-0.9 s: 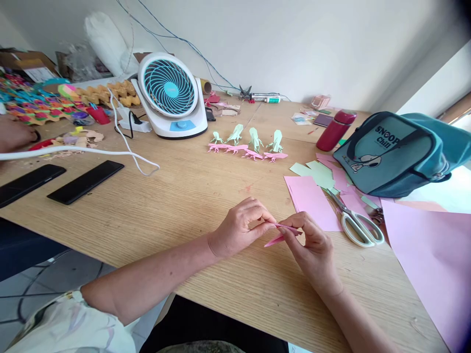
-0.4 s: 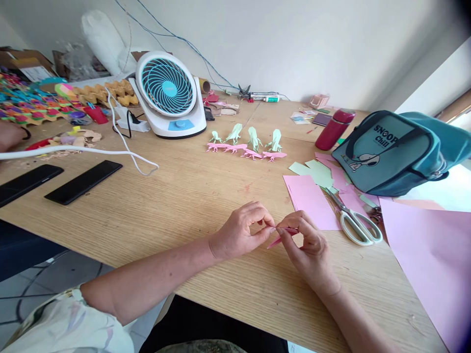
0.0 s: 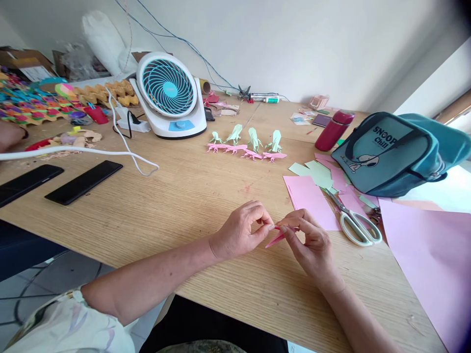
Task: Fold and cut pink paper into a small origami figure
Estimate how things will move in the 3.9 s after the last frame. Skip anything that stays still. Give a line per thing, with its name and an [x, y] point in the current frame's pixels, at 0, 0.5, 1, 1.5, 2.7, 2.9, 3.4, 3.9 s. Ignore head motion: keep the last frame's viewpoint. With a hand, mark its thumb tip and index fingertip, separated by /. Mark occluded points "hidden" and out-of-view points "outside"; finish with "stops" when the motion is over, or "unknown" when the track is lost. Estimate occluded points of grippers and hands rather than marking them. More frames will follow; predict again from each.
folded pink origami paper: [282, 233] [283, 231] [283, 210] [285, 216] [273, 228] [277, 227] [280, 230] [281, 230]
left hand: [272, 224]/[269, 230] [273, 224]/[272, 229] [272, 210]/[265, 218] [282, 228]/[273, 232] [273, 217]/[269, 223] [276, 222]/[275, 227] [278, 228]/[273, 229] [279, 232]/[283, 229]
right hand: [282, 226]/[277, 230] [285, 226]/[282, 228] [286, 218]/[279, 221] [278, 226]/[277, 233] [266, 236]/[272, 246] [271, 230]/[274, 242] [277, 232]/[275, 239] [277, 233]/[275, 240]

